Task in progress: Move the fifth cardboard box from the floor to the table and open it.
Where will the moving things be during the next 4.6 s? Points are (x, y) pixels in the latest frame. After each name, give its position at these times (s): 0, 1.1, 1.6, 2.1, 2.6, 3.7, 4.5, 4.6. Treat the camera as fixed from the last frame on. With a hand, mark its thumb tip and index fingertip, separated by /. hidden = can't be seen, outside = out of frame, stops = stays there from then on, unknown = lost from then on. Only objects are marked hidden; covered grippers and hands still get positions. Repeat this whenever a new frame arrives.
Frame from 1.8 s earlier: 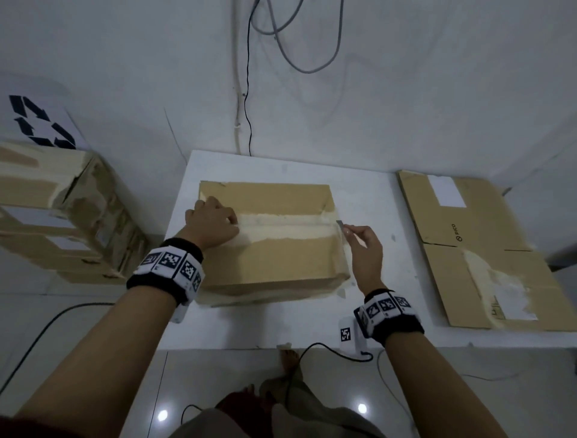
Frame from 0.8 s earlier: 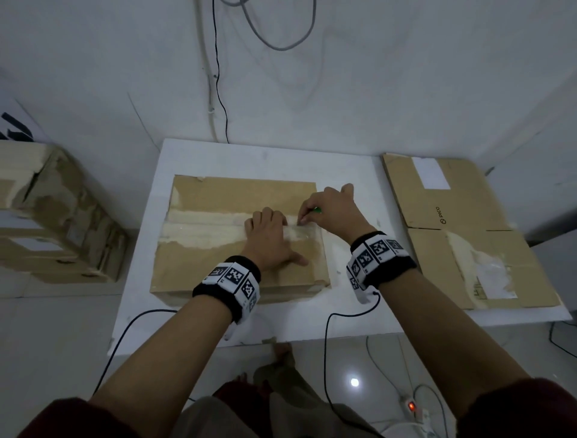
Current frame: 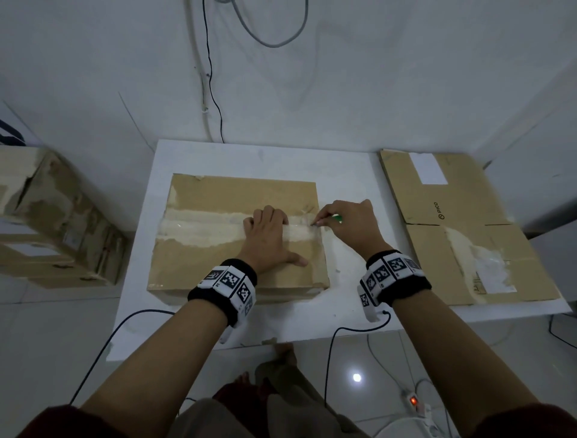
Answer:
cardboard box with torn tape marks and barcode label: (238, 235) (241, 229) (228, 217) (231, 213) (228, 212) (233, 211) (234, 214) (236, 216)
green-handled knife: (334, 219) (332, 241) (336, 219) (326, 181) (310, 162) (344, 228) (341, 248) (341, 248)
left hand: (309, 264)/(285, 224) (309, 254)/(287, 210) (288, 241)/(276, 235) (297, 236)/(272, 215) (272, 178)/(264, 185) (235, 129)/(243, 129) (226, 173)/(197, 144) (225, 173)/(198, 150)
right hand: (319, 218)/(317, 224) (327, 241)/(326, 242) (345, 219)/(338, 219) (328, 182)/(329, 183) (308, 167)/(305, 167) (341, 228)/(343, 238) (243, 176)/(272, 142) (244, 182)/(271, 145)

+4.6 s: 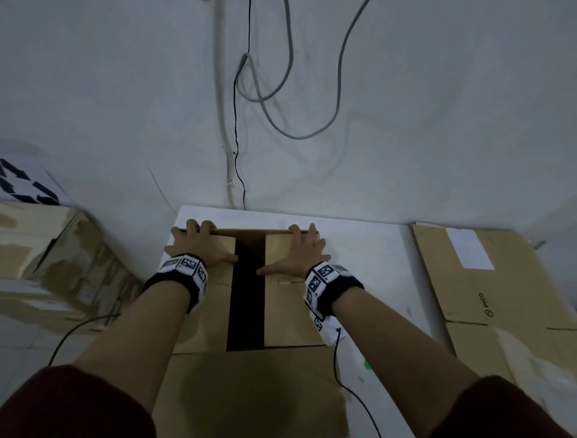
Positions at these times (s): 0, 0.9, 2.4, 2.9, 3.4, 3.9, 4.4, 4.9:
cardboard box with torn tape marks and barcode label: (248, 307) (247, 313) (232, 326) (240, 334) (246, 317) (236, 314) (235, 305) (242, 328)
left hand: (241, 259)/(215, 229) (105, 288)/(101, 263) (164, 313)/(188, 337) (179, 277)/(197, 261) (270, 305)/(210, 253) (176, 322)/(170, 346) (225, 304)/(206, 289) (209, 328)/(204, 323)
right hand: (259, 272)/(292, 227) (369, 315)/(359, 287) (268, 318)/(287, 319) (275, 302)/(300, 303) (267, 327)/(291, 309) (250, 294)/(279, 282) (254, 265)/(272, 258) (256, 321)/(278, 295)

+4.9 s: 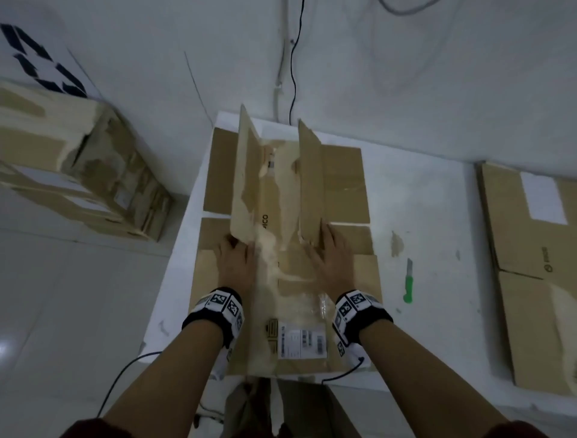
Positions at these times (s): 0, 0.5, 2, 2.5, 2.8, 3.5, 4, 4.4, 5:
cardboard box with torn tape marks and barcode label: (285, 248) (285, 248) (291, 232) (291, 232) (290, 237) (286, 252) (293, 282) (347, 285) (550, 282)
left hand: (251, 244)/(245, 238) (277, 299)/(270, 270) (282, 182)/(270, 174) (276, 164)/(264, 146) (250, 220)/(237, 198) (234, 241)/(205, 232) (223, 262)/(214, 263) (265, 248)/(257, 244) (466, 228)/(454, 231)
right hand: (303, 243)/(324, 220) (339, 281)/(369, 260) (307, 182)/(317, 164) (315, 173)/(323, 153) (345, 231)/(360, 213) (351, 248)/(374, 234) (375, 268)/(386, 264) (444, 270)/(454, 261) outside

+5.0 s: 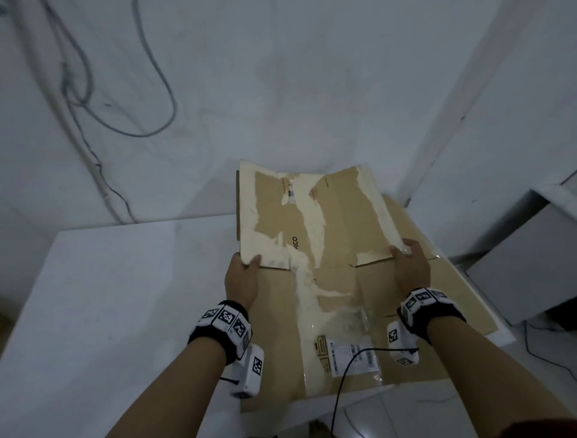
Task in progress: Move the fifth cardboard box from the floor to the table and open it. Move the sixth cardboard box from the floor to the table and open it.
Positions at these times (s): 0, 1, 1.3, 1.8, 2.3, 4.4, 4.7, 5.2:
cardboard box with torn tape marks and barcode label: (323, 271) (412, 252) (410, 254) (326, 250) stops
left hand: (256, 254)/(252, 260) (342, 262)/(331, 263) (332, 273)/(328, 269) unknown
right hand: (394, 246)/(401, 243) (438, 243)/(444, 242) (426, 252)/(426, 247) unknown

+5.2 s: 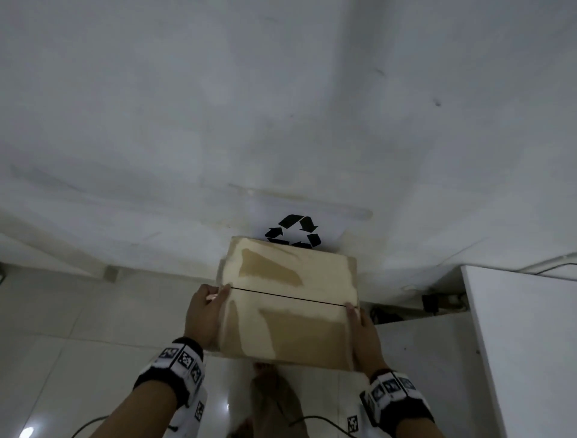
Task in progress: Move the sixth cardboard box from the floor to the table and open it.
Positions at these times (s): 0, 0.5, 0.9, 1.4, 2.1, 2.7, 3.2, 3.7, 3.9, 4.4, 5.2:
taped cardboard box with blank white label: (288, 303) (430, 342) outside outside outside outside outside outside outside outside outside
left hand: (227, 285)/(221, 301) (359, 314)/(353, 282) outside/(573, 342) outside outside outside outside outside outside outside outside
right hand: (351, 305)/(346, 307) (569, 424)/(553, 397) outside outside outside outside outside outside outside outside outside

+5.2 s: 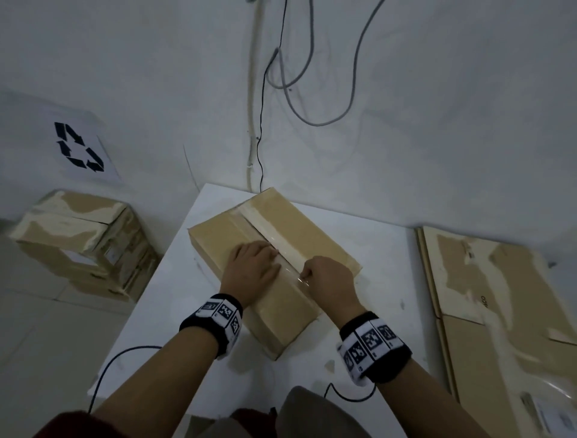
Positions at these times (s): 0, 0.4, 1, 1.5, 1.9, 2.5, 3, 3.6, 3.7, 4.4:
green-handled knife: (303, 278) (325, 297) (338, 302) (342, 306) (337, 307) (331, 323) (348, 313) (325, 320) (328, 328) (324, 324)
taped cardboard box with blank white label: (272, 264) (270, 264) (266, 259) (257, 263) (257, 264) (256, 263) (252, 256) (250, 266) (250, 266) (233, 281)
left hand: (277, 264)/(275, 255) (283, 267)/(284, 267) (317, 319)/(306, 283) (319, 322)/(305, 291) (322, 318)/(308, 290) (323, 290)/(308, 288) (301, 315)/(297, 298) (279, 306)/(274, 315) (279, 306)/(274, 313) (248, 324)/(248, 328)
right hand: (309, 275)/(302, 275) (337, 297)/(323, 296) (332, 302)/(325, 302) (330, 304)/(326, 302) (330, 306)/(331, 308) (328, 324)/(328, 326) (348, 307)/(347, 312) (320, 317)/(316, 314) (314, 319)/(311, 316) (311, 314)/(312, 311)

